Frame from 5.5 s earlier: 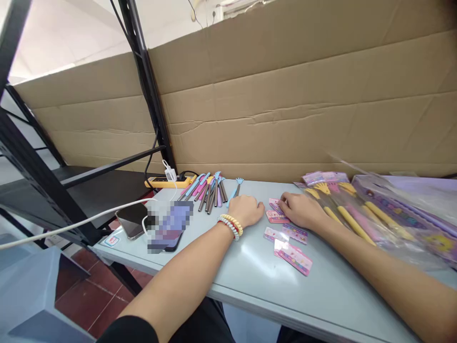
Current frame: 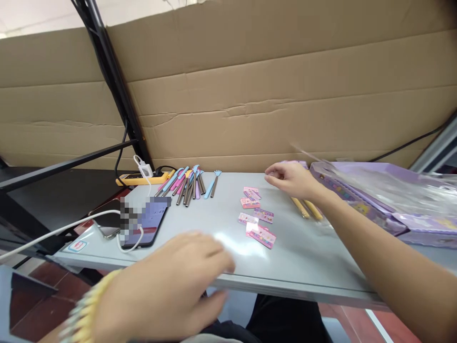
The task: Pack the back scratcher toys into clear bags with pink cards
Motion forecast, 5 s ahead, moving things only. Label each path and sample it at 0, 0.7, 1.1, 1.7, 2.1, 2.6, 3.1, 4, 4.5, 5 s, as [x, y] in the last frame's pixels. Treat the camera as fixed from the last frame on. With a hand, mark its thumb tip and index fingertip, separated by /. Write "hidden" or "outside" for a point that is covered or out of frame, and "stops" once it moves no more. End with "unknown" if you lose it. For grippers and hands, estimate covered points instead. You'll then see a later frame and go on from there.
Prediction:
blue telescopic back scratcher: hidden hidden hidden hidden hidden hidden [195, 175] [195, 173] [212, 162] [217, 167]
right hand: [267, 179]/[266, 179] [274, 187]/[274, 190] [273, 188]/[273, 192] [274, 188]/[273, 191] [269, 192]/[269, 195] [266, 197]/[266, 198] [265, 199]/[265, 199] stops

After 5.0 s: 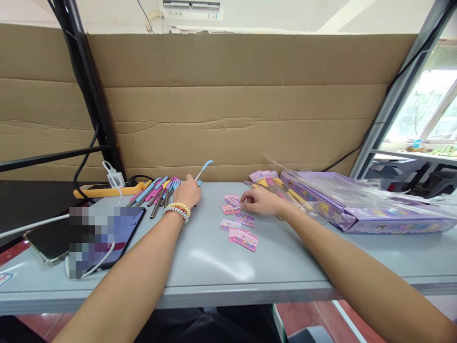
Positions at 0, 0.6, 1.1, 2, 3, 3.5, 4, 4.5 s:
blue telescopic back scratcher: [198, 175] [199, 175] [226, 188] [234, 191] [234, 191] [234, 193] [234, 194] [232, 191]
left hand: [194, 182]/[193, 183] [195, 182]/[194, 183] [215, 191]/[217, 190] [224, 192]/[226, 192] [225, 192]/[227, 194] [226, 194]/[228, 196] [226, 196]/[226, 199] [221, 191]/[224, 194]
right hand: [242, 206]/[243, 207] [241, 207]/[242, 209] [248, 188]/[247, 181] [244, 195]/[245, 197] [245, 195]/[247, 199] [245, 196]/[246, 199] [245, 199]/[249, 203] [242, 195]/[246, 199]

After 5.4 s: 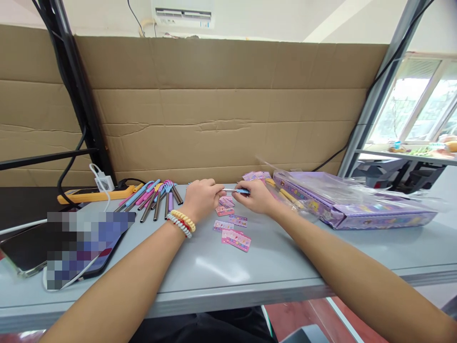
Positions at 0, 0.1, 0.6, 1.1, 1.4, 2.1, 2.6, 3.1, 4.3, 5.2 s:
blue telescopic back scratcher: [227, 190] [227, 189] [227, 193] [228, 187] [229, 179] [257, 163] [250, 165] [228, 179] [244, 166] [254, 183]
left hand: [224, 191]/[221, 194] [223, 190]/[221, 192] [222, 196]/[221, 189] [222, 191]/[221, 196] [215, 185]/[216, 189] [188, 178]/[192, 178] [188, 180]/[191, 181] [216, 182]/[215, 186] [195, 177]/[196, 179] [221, 184]/[218, 179]
right hand: [236, 195]/[238, 198] [234, 196]/[238, 200] [235, 195]/[238, 193] [236, 183]/[239, 182] [248, 167]/[250, 175] [337, 136]/[333, 152] [317, 135]/[313, 152] [240, 170]/[244, 184] [302, 143]/[299, 160] [236, 178]/[226, 181]

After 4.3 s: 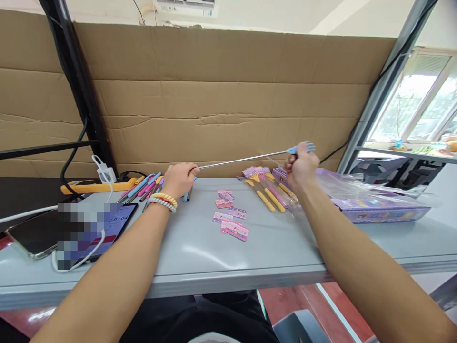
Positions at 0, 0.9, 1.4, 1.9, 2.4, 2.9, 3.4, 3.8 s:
blue telescopic back scratcher: [244, 159] [253, 176] [246, 183] [247, 182] [253, 174] [258, 171] [260, 172] [256, 175]
light blue handle sleeve: [139, 187] [139, 187] [158, 181] [180, 174] [203, 167] [205, 175] [205, 181] [203, 184]
left hand: [196, 169]/[197, 172] [221, 176]/[218, 171] [166, 177]/[145, 184] [159, 180]/[150, 182] [202, 172]/[202, 173] [205, 178]/[200, 185] [211, 182]/[201, 190] [213, 184]/[196, 194]
right hand: [302, 137]/[298, 154] [236, 170]/[226, 174] [230, 179]/[231, 190] [230, 179]/[230, 189] [242, 166]/[234, 171] [251, 161]/[241, 169] [253, 165]/[242, 171] [250, 170]/[240, 174]

